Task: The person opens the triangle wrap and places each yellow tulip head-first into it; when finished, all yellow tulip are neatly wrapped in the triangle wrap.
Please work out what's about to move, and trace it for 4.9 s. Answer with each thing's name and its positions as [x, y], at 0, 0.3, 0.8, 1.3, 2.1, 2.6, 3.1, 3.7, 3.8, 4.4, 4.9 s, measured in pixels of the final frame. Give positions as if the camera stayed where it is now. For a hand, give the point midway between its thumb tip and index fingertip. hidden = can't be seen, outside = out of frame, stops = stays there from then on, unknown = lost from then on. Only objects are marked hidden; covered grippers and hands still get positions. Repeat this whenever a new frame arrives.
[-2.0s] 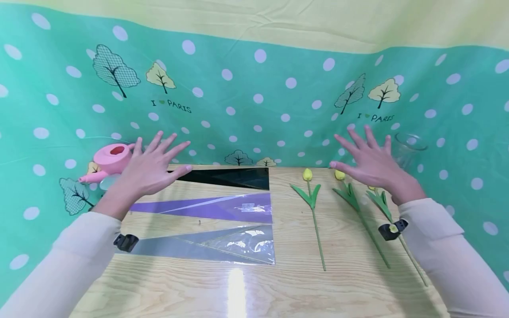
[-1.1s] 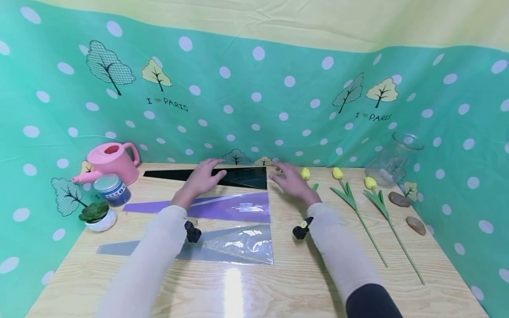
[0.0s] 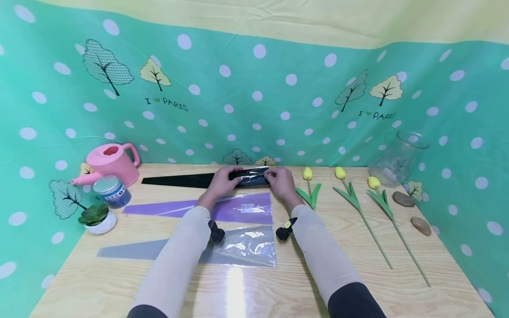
yellow tulip: [313, 208] [313, 208] [313, 208] [313, 208] [315, 216] [325, 198] [335, 165] [315, 165] [310, 167] [290, 174] [282, 179]
right hand: [262, 175] [260, 172] [264, 168] [305, 191] [314, 219] [322, 203] [325, 168] [309, 165] [305, 167] [281, 175] [278, 176]

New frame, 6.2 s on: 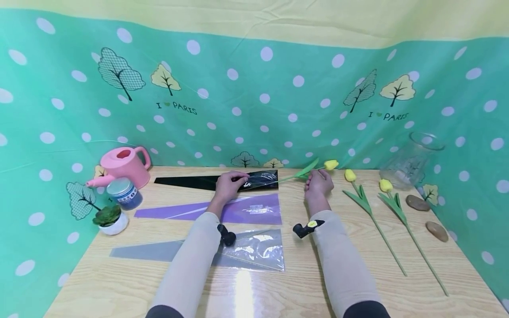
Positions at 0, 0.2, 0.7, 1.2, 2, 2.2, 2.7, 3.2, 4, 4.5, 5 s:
yellow tulip: [289, 178] [289, 179] [281, 177] [269, 178] [269, 182] [269, 182] [269, 181] [268, 181] [252, 180] [244, 180] [237, 180]
right hand: [314, 169] [314, 170] [305, 171] [291, 173] [307, 168] [311, 167] [309, 178] [308, 178] [291, 176] [284, 179] [277, 180]

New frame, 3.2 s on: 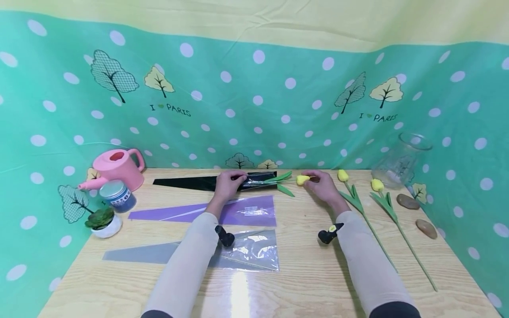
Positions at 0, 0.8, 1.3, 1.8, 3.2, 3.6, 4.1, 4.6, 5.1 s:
yellow tulip: [262, 182] [247, 181] [239, 181] [231, 181] [223, 181] stops
left hand: [243, 176] [246, 176] [247, 175] [246, 176] [235, 186] [240, 201] [238, 203] [239, 207] [240, 208]
right hand: [302, 178] [284, 177] [278, 179] [271, 181] [268, 210] [268, 210] [269, 209] [269, 203] [268, 200]

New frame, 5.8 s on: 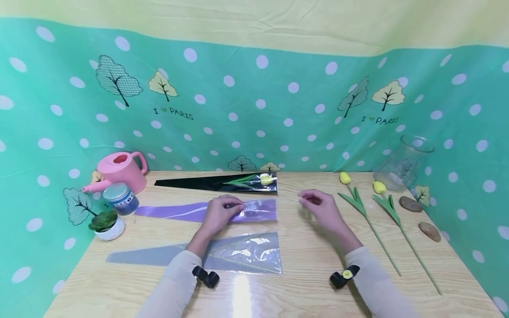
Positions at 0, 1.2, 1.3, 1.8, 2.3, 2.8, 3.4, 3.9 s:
yellow tulip: [366, 216] [366, 219] [366, 219] [371, 203] [357, 190] [321, 192] [297, 199] [292, 201]
right hand: [298, 199] [371, 224] [371, 224] [368, 210] [349, 195] [313, 194] [290, 202] [290, 203]

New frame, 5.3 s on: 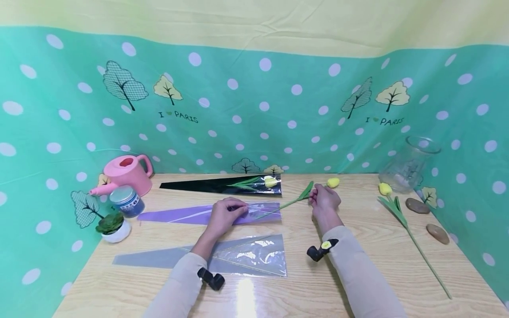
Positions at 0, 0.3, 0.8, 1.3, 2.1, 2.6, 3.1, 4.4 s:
yellow tulip: [292, 202] [291, 202] [292, 203] [290, 202] [269, 209] [263, 209] [263, 214] [262, 213]
right hand: [316, 186] [315, 187] [317, 186] [314, 190] [295, 202] [285, 206] [306, 194] [312, 209]

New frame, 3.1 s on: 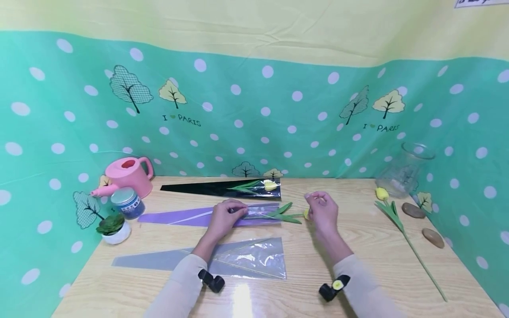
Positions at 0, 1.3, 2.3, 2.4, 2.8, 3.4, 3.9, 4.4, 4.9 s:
gray triangular flower sleeve: [214, 258] [214, 258] [214, 258] [214, 258] [214, 258] [214, 258] [212, 258] [205, 252] [206, 251]
yellow tulip: [263, 216] [263, 215] [228, 214] [224, 214] stops
left hand: [245, 210] [245, 210] [246, 209] [246, 209] [245, 209] [245, 209] [244, 205] [247, 237] [250, 242]
right hand: [306, 197] [311, 212] [274, 213] [270, 214] [278, 212] [277, 249] [275, 256] [276, 252] [279, 248]

